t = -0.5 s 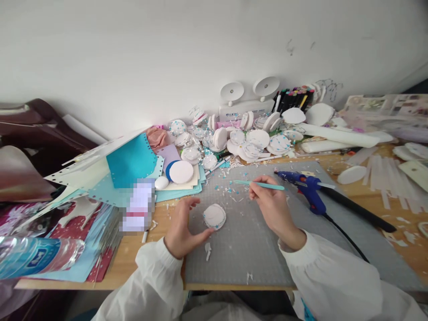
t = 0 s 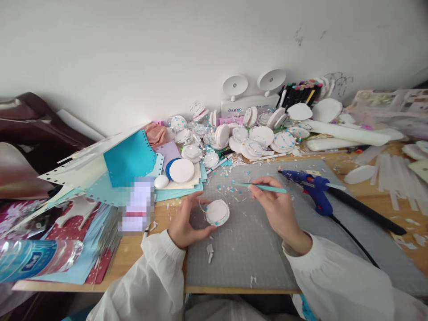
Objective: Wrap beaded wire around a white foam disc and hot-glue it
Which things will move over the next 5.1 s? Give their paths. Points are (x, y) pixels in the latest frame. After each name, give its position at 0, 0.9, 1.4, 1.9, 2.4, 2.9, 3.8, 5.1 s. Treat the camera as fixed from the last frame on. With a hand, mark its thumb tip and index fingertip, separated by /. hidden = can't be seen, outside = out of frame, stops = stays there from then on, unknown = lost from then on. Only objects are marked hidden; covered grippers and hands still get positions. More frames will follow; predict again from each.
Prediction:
teal tweezers: (261, 187) (233, 183) (234, 184) (238, 183) (263, 188) (262, 191) (234, 187) (320, 179)
left hand: (213, 227)/(202, 194) (211, 226)/(198, 194) (211, 228)/(199, 194) (211, 227)/(200, 194) (209, 218)/(202, 187) (219, 215)/(206, 184) (219, 231)/(211, 193) (216, 220)/(209, 191)
right hand: (250, 187)/(254, 185) (228, 183)/(228, 183) (228, 184)/(229, 185) (230, 182)/(231, 184) (252, 187)/(253, 188) (253, 192)/(255, 190) (227, 188)/(227, 186) (309, 179)/(315, 175)

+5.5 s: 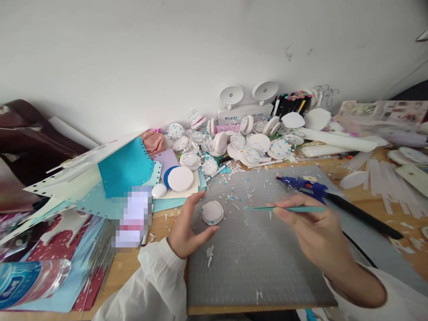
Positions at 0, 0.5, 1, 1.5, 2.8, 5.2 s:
teal tweezers: (288, 209) (255, 207) (250, 217) (251, 218) (259, 209) (205, 284)
tiny blue bead: (246, 208) (225, 215) (224, 228) (223, 230) (231, 216) (204, 237)
left hand: (214, 228)/(205, 194) (206, 218)/(211, 222) (222, 234)/(224, 231) (221, 232)/(223, 237) (233, 256)/(227, 269) (209, 252)/(205, 275)
right hand: (276, 212)/(280, 209) (246, 211)/(248, 209) (243, 222)/(246, 219) (245, 222)/(246, 219) (253, 211)/(256, 208) (325, 213)/(350, 212)

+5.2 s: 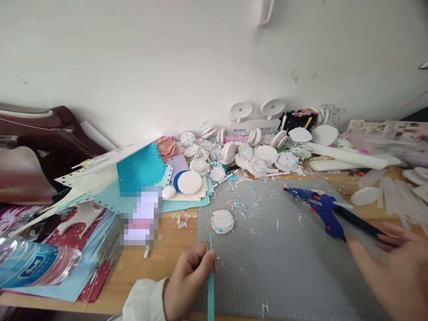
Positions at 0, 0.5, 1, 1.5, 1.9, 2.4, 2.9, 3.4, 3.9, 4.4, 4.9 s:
teal tweezers: (211, 281) (220, 270) (225, 255) (226, 254) (227, 254) (228, 255) (228, 254) (229, 252) (228, 254) (234, 283) (255, 291)
blue hot glue gun: (318, 202) (326, 196) (275, 203) (272, 212) (273, 212) (273, 212) (273, 213) (274, 214) (280, 211) (322, 209) (323, 208)
tiny blue bead: (211, 235) (222, 228) (227, 221) (230, 223) (231, 223) (232, 224) (231, 224) (232, 223) (232, 224) (231, 242) hidden
left hand: (217, 248)/(210, 274) (228, 239)/(221, 262) (231, 230)/(226, 253) (233, 231)/(229, 257) (234, 234)/(230, 259) (234, 236)/(231, 259) (235, 235)/(233, 259) (235, 234)/(234, 258) (234, 234)/(233, 257) (241, 254)/(239, 281) (249, 247)/(252, 281)
right hand: (336, 227)/(363, 227) (320, 209)/(334, 212) (271, 214)/(282, 218) (270, 221)/(278, 228) (271, 220)/(279, 228) (272, 219)/(281, 229) (272, 220)/(282, 229) (273, 221)/(283, 229) (274, 217)/(283, 217) (317, 216)/(332, 219) (291, 279)/(310, 290)

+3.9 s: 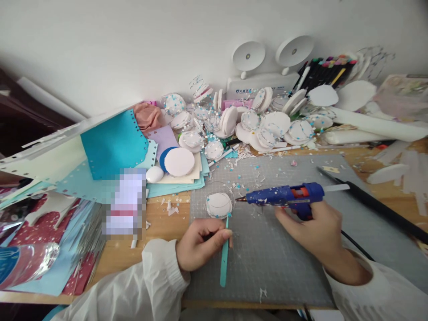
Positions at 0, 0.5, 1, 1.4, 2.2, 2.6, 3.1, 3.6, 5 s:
teal tweezers: (225, 251) (232, 289) (257, 301) (279, 279) (264, 215) (262, 220) (261, 224) (262, 226) (260, 211)
blue hot glue gun: (288, 196) (334, 191) stops
tiny blue bead: (229, 215) (229, 239) hidden hidden (232, 204) (230, 206) (231, 207) (231, 207) (231, 203)
left hand: (233, 230)/(231, 252) (243, 260)/(237, 280) (253, 250)/(253, 283) (251, 254)/(245, 273) (224, 234)/(230, 212) stops
right hand: (279, 203)/(290, 204) (327, 199)/(346, 202) (299, 279)/(323, 296) (261, 252)/(268, 270) (250, 211)/(257, 212) (247, 217)/(255, 218) (245, 219)/(255, 220) (246, 221)/(256, 224) (247, 210)/(249, 208)

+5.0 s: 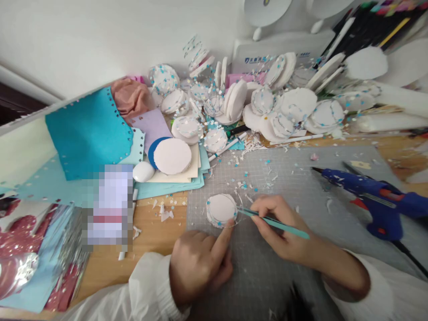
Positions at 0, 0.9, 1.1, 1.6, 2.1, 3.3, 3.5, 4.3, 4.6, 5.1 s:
teal tweezers: (274, 224) (272, 219) (272, 220) (273, 219) (305, 219) (288, 191) (283, 193) (286, 195) (306, 197) (298, 240)
left hand: (225, 248)/(235, 221) (230, 253)/(239, 228) (230, 252)/(237, 223) (225, 257)/(237, 249) (221, 224)/(223, 217) (221, 221)/(217, 218) (223, 225)/(220, 217) (227, 228)/(206, 193) (224, 250)/(226, 258) (248, 263)/(251, 257)
right hand: (256, 220)/(260, 219) (255, 216)/(259, 219) (255, 216)/(259, 219) (254, 217)/(259, 220) (287, 212)/(290, 216) (274, 188)/(271, 190) (272, 192)/(269, 192) (275, 192)/(274, 195) (295, 196)/(296, 198) (286, 241)/(294, 243)

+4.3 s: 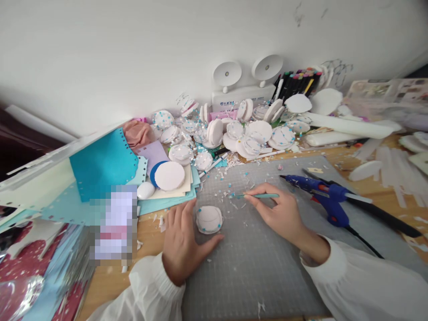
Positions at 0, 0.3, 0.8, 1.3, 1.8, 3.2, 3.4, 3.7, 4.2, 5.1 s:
teal tweezers: (256, 196) (265, 194) (259, 223) (254, 227) (254, 228) (212, 292) (213, 288) (217, 280) (217, 277) (217, 281)
blue hot glue gun: (323, 193) (323, 193) (323, 193) (323, 193) (323, 193) (323, 193) (322, 195) (357, 179) (261, 209) (256, 212)
tiny white bead: hidden hidden (228, 240) (223, 244) (225, 246) hidden hidden hidden (216, 235) (217, 238)
left hand: (217, 231)/(198, 201) (213, 244)/(214, 250) (231, 252)/(237, 252) (227, 247)/(233, 252) (228, 250)/(235, 254) (223, 263)/(205, 279) (224, 262)/(202, 276) (229, 262)/(201, 272) (227, 260)/(201, 271) (225, 263)/(200, 273)
right hand: (248, 195)/(248, 197) (257, 194)/(260, 196) (252, 226)/(257, 226) (248, 230)/(253, 229) (247, 229)/(251, 230) (331, 211)/(361, 202) (317, 204)/(328, 203) (320, 193)/(341, 199) (259, 219)/(267, 225) (260, 222)/(268, 228)

